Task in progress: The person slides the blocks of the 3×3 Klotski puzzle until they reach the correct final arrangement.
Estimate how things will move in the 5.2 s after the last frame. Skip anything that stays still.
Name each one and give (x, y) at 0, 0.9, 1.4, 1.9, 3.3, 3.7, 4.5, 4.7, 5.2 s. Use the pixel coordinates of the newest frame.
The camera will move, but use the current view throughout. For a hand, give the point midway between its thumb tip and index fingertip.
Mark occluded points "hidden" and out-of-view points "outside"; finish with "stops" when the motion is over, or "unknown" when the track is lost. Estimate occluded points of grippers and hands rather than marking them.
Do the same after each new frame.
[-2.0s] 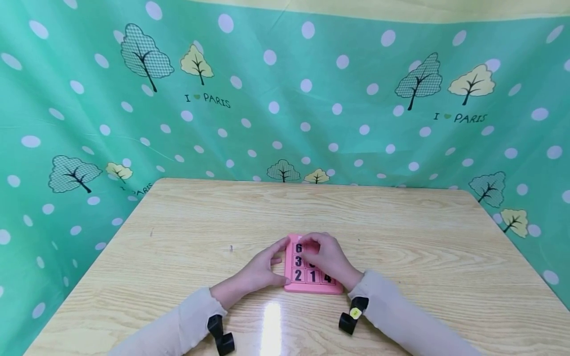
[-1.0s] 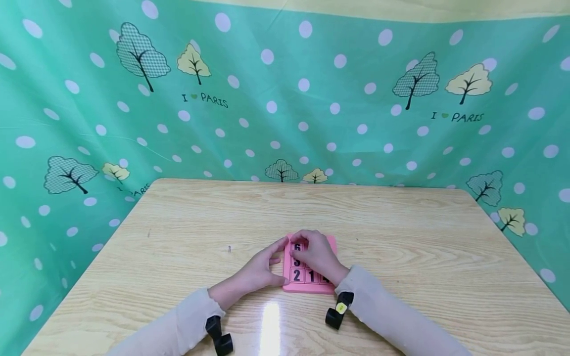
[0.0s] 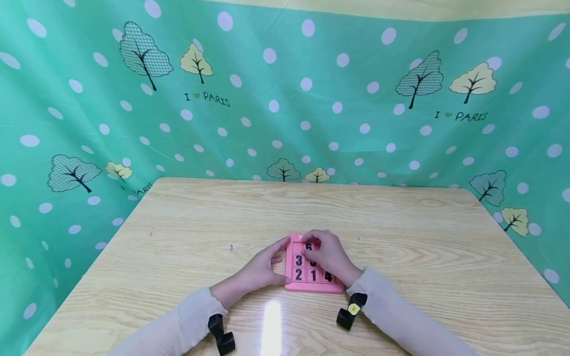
pink tile number 3: (298, 260) (298, 260) (298, 260) (298, 259) (299, 248) stops
right hand: (298, 248) (303, 253) (300, 261) (300, 262) (300, 250) (300, 249) (301, 276) (301, 276) (301, 269)

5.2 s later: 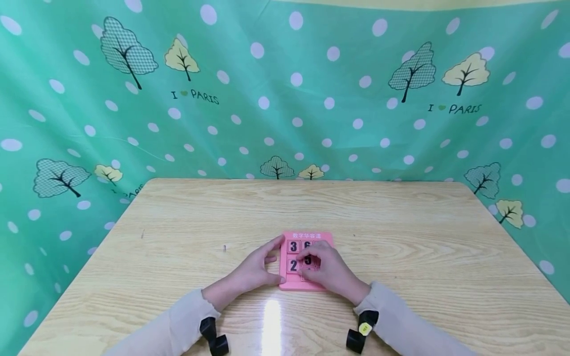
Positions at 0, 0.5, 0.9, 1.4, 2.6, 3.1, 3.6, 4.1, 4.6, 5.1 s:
pink tile number 1: (309, 275) (309, 275) (309, 275) (309, 275) (309, 275) (309, 275) (307, 275) (299, 274) (294, 274) (294, 274)
right hand: (295, 269) (295, 263) (295, 261) (300, 267) (313, 279) (313, 279) (310, 279) (302, 279) stops

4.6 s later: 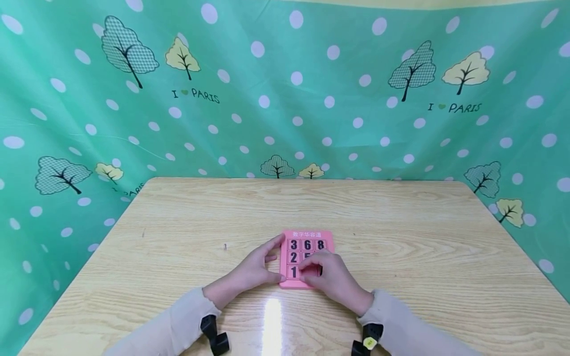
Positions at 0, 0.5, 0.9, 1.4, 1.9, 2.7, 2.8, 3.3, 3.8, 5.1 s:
pink tile number 4: (322, 273) (322, 273) (322, 273) (323, 273) (323, 272) (314, 273) (313, 272) (308, 272) stops
right hand: (297, 277) (301, 275) (320, 275) (327, 276) (326, 276) (319, 278) (318, 278) (313, 278) (313, 275) (325, 265)

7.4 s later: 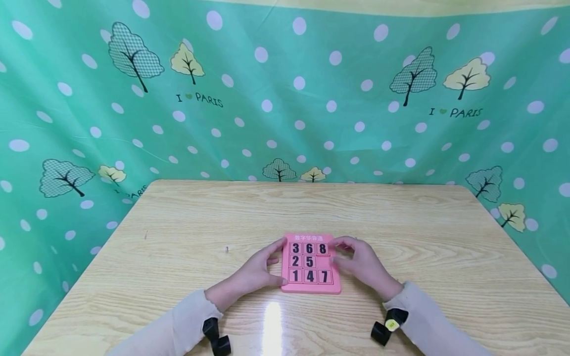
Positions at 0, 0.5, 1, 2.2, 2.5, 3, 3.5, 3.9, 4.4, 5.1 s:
pink tile number 6: (309, 248) (309, 248) (309, 248) (309, 248) (309, 248) (309, 248) (309, 248) (309, 247) (316, 248) (322, 248)
pink tile number 8: (322, 249) (322, 249) (323, 251) (323, 262) stops
right hand: (328, 254) (326, 251) (325, 253) (322, 255) (315, 251) (304, 250) (299, 250) (299, 249) (306, 250) (312, 250)

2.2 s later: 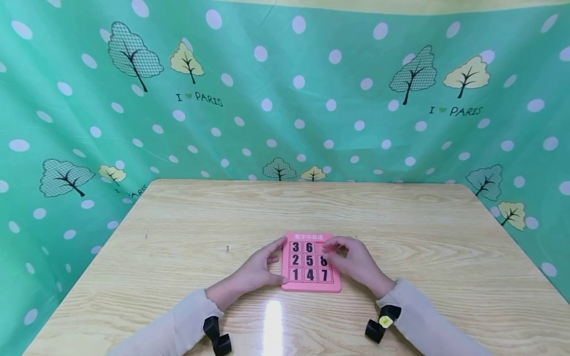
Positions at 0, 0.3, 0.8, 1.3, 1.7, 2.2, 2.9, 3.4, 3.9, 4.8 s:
pink tile number 6: (309, 247) (309, 247) (309, 247) (309, 247) (309, 246) (316, 247) (322, 247) stops
right hand: (322, 254) (315, 250) (304, 249) (299, 249) (299, 248) (306, 249) (312, 249) (311, 249) (297, 249) (287, 247)

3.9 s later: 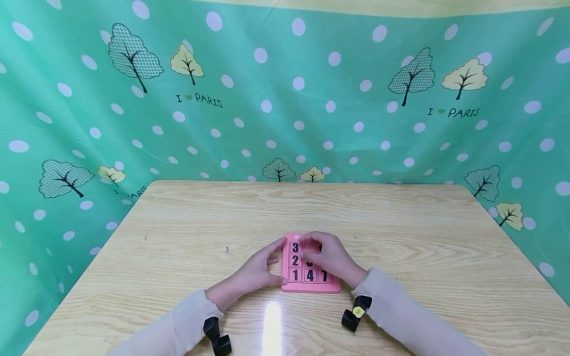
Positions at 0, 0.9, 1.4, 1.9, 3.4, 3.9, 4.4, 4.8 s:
pink tile number 3: (295, 248) (295, 247) (295, 248) hidden (309, 248) stops
right hand: (296, 250) (286, 247) (285, 248) unknown

